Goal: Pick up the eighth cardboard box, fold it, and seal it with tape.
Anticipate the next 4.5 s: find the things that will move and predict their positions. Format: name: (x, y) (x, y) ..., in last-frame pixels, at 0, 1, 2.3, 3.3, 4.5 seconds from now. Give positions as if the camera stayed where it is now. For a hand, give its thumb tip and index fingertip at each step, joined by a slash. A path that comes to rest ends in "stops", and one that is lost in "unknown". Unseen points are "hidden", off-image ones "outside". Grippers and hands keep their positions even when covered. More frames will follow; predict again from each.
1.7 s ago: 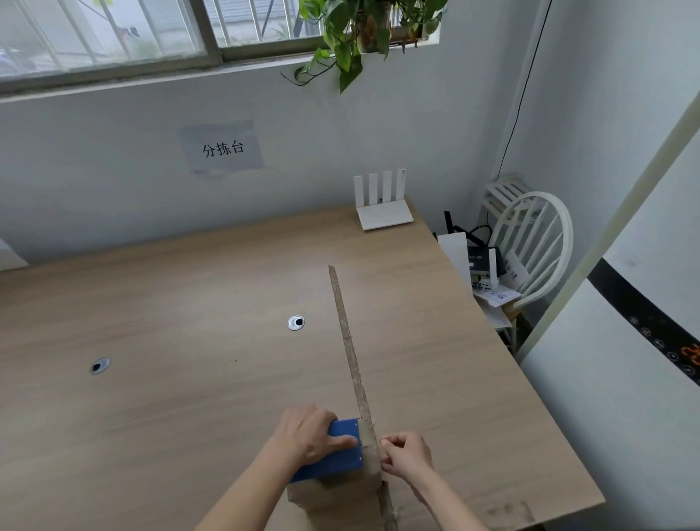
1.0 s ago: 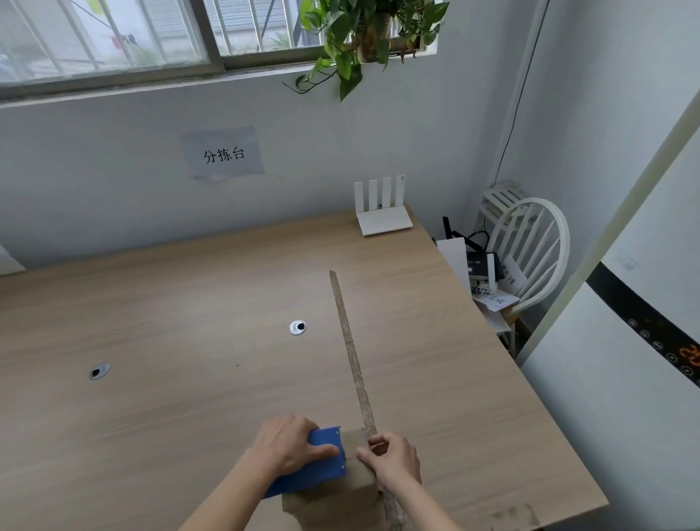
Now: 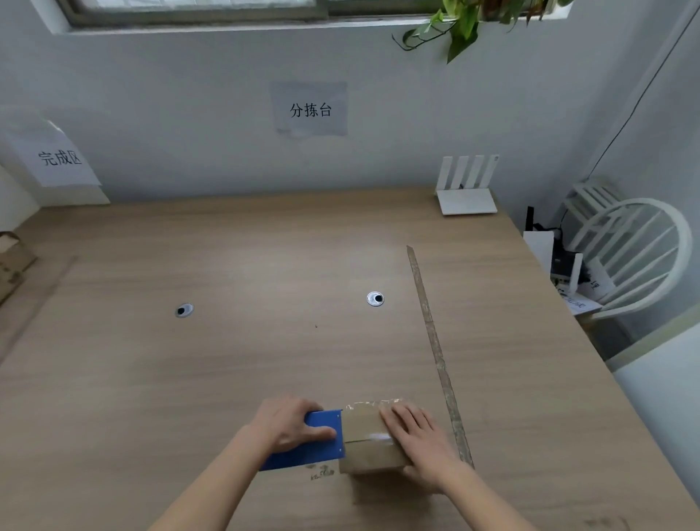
small cardboard box: (374, 439) (374, 440) (376, 454) (360, 425) (372, 427)
blue tape dispenser: (304, 440) (302, 452) (279, 439) (289, 410) (293, 443)
left hand: (335, 430)/(318, 424) (327, 441)/(307, 439) (372, 411)/(372, 382) (297, 423)/(301, 391) (317, 430)/(317, 418)
right hand: (399, 463)/(383, 403) (402, 465)/(389, 403) (388, 508)/(381, 452) (352, 412)/(356, 380) (432, 459)/(432, 460)

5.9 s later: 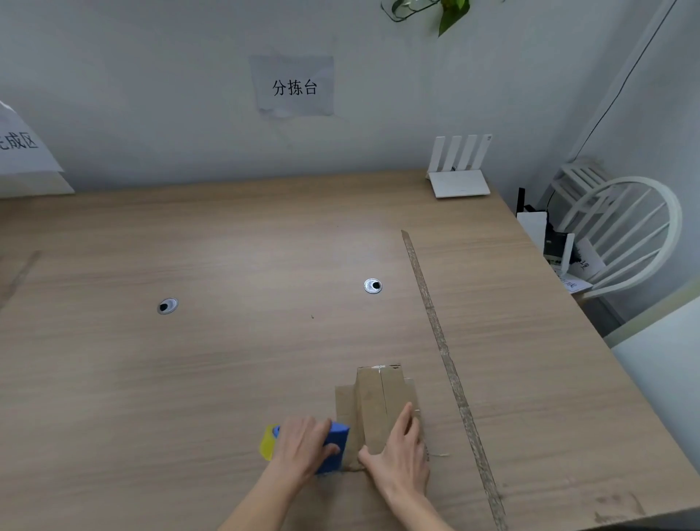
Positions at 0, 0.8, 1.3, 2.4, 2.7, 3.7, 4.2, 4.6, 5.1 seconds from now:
small cardboard box: (378, 416) (389, 415) (377, 399) (367, 401) stops
blue tape dispenser: (306, 446) (272, 435) (272, 435) (289, 412) (275, 399) (312, 439) (324, 441) (321, 442) (323, 435)
left hand: (339, 436)/(325, 425) (345, 431)/(327, 389) (379, 424)/(371, 385) (302, 432)/(299, 392) (290, 419)/(288, 374) (336, 431)/(325, 408) (347, 434)/(335, 415) (343, 431)/(332, 413) (337, 429)/(321, 417)
right hand: (360, 445)/(416, 402) (445, 400)/(404, 358) (392, 415)/(390, 380) (337, 396)/(325, 386) (314, 390)/(297, 386) (422, 429)/(418, 426) (408, 434)/(429, 405) (371, 420)/(407, 392) (370, 420)/(405, 382)

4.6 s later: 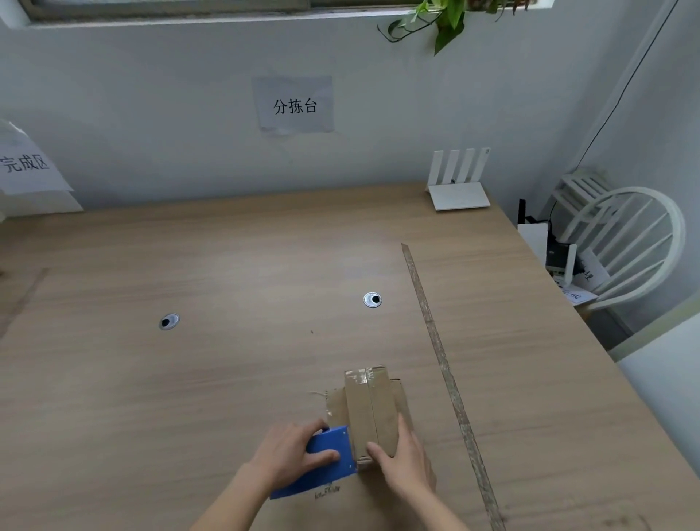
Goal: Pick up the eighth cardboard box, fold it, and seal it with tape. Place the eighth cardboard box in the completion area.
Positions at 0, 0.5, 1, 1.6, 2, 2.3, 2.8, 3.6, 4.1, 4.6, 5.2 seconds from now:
small cardboard box: (371, 417) (368, 416) (366, 421) (371, 406) (388, 277) (411, 253) (410, 297) outside outside outside outside
blue tape dispenser: (316, 461) (319, 453) (278, 448) (273, 451) hidden hidden hidden hidden hidden hidden hidden
left hand: (339, 449)/(328, 430) (334, 447)/(318, 434) (304, 449)/(295, 421) (358, 418)/(347, 387) (363, 306)/(370, 299) (430, 266)/(376, 233) (445, 343)/(377, 273) unknown
right hand: (368, 438)/(405, 408) (366, 438)/(402, 399) (346, 447)/(405, 405) (379, 413)/(393, 381) (403, 267)/(425, 271) (468, 262)/(476, 229) (488, 343)/(468, 254) unknown

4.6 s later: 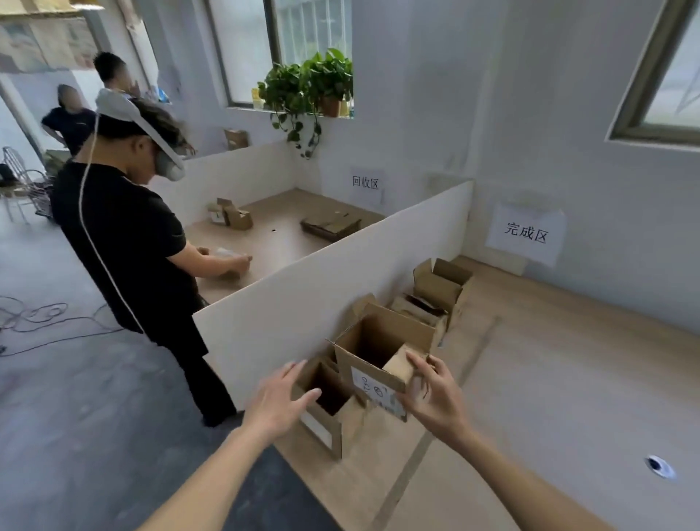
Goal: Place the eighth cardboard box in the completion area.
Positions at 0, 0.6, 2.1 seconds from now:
small cardboard box: (383, 357) (478, 309) (487, 313)
left hand: (320, 387)/(303, 359) (414, 311)/(410, 291) (483, 323)/(484, 307)
right hand: (396, 397)/(408, 352) (484, 338)/(503, 310) (499, 338)/(505, 319)

